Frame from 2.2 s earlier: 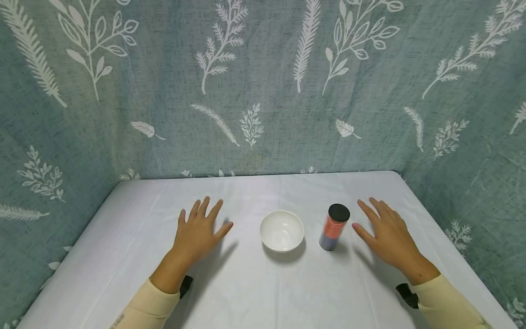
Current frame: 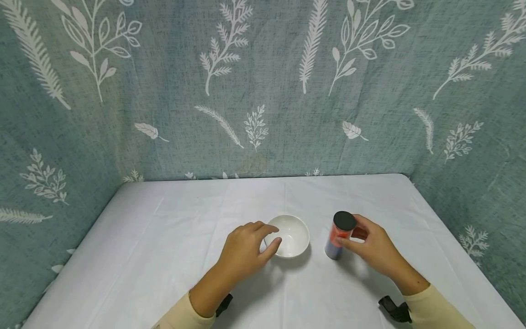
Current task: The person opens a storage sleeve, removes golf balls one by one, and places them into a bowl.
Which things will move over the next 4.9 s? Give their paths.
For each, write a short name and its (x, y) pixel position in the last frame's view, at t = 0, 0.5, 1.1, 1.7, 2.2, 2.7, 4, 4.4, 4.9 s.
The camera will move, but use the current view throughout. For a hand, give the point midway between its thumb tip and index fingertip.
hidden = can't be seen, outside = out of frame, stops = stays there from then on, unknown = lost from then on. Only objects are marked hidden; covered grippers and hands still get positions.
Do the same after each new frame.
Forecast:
clear plastic storage sleeve: (338, 237) (335, 246) (323, 259) (318, 266) (315, 273) (318, 277) (321, 270) stops
round black cap: (344, 220) (340, 227) (323, 240) (311, 249) (298, 256) (294, 260) (289, 261) stops
orange golf ball: (341, 229) (337, 237) (323, 250) (314, 258) (307, 264) (306, 265) stops
orange golf ball: (337, 239) (334, 248) (323, 260) (318, 267) (315, 272) (318, 274) (321, 270) stops
dark blue golf ball: (333, 249) (331, 261) (323, 274) (325, 284) (327, 290) (333, 294) hidden hidden hidden
left hand: (272, 235) (276, 236) (276, 233) (287, 241) (297, 255) (298, 259) (290, 258) stops
right hand: (329, 229) (325, 234) (310, 249) (302, 256) (294, 264) (292, 267) stops

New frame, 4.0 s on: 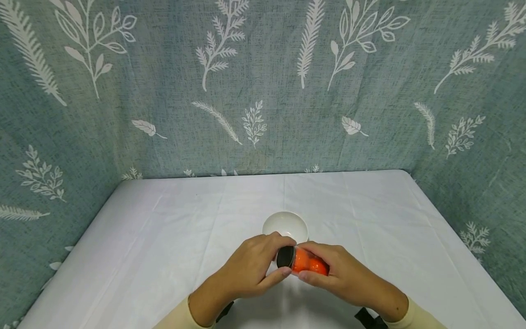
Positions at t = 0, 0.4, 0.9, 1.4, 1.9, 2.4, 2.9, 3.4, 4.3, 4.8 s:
left hand: (287, 254) (286, 254) (285, 252) (285, 249) (284, 247) (284, 244) (286, 243) (287, 252) (285, 248) (285, 244)

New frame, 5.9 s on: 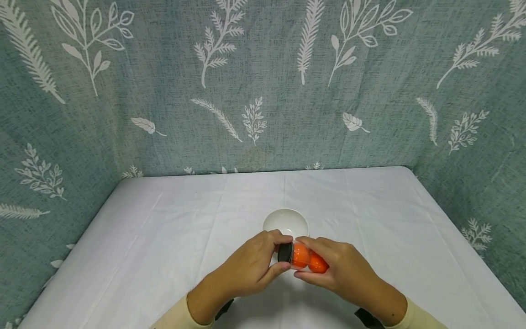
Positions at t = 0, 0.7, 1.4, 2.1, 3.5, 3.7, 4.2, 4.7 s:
clear plastic storage sleeve: (318, 261) (317, 260) (317, 259) (316, 258) (316, 256) (317, 255) (319, 253) (321, 251)
round black cap: (285, 253) (285, 249) (285, 246) (285, 244) (281, 244) (277, 243) (271, 256) (271, 269)
orange golf ball: (301, 255) (300, 253) (299, 251) (299, 250) (298, 249) (300, 248) (301, 246) (304, 244)
orange golf ball: (318, 262) (317, 261) (317, 260) (317, 259) (318, 257) (319, 256) (320, 254) (323, 252)
left hand: (284, 250) (284, 244) (283, 242) (284, 240) (279, 236) (274, 237) (266, 253) (268, 269)
right hand: (289, 257) (288, 255) (288, 253) (289, 253) (293, 252) (293, 251) (296, 250) (298, 246)

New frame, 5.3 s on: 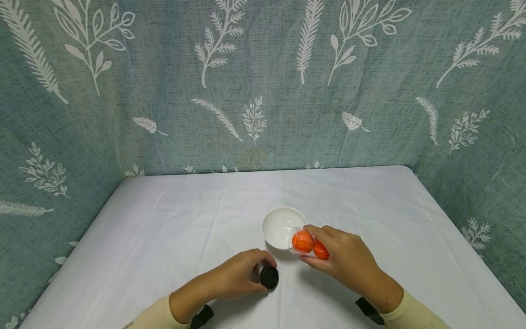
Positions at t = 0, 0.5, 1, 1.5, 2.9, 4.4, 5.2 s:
orange golf ball: (302, 241) (303, 242) (302, 243) (305, 242) (311, 247) (295, 244) (283, 226)
orange golf ball: (321, 249) (321, 250) (321, 250) (324, 249) (330, 251) (318, 245) (332, 246)
left hand: (264, 279) (260, 282) (276, 240) (290, 234) (297, 245) (291, 241) (278, 224)
right hand: (297, 244) (297, 245) (297, 246) (299, 245) (308, 252) (306, 249) (308, 247)

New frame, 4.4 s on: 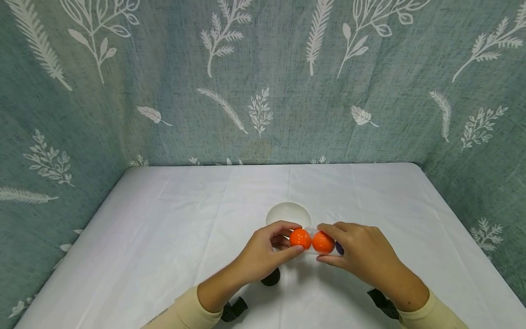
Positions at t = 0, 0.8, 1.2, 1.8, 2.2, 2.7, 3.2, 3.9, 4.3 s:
orange golf ball: (300, 240) (288, 221) (292, 220) (293, 224) (294, 229) stops
orange golf ball: (323, 242) (337, 244) (338, 243) (338, 243) (338, 243) stops
left hand: (296, 237) (283, 219) (285, 220) (287, 225) (289, 229) (290, 231) (290, 226) (299, 240) (301, 243)

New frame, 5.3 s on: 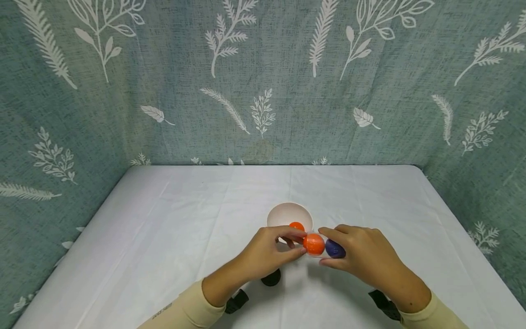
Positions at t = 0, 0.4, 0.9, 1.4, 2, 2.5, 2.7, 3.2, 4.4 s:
orange golf ball: (314, 244) (309, 244) (306, 243) (305, 243) (296, 231) (288, 217) stops
left hand: (301, 242) (300, 243) (300, 243) (299, 243) (288, 232) (282, 217) stops

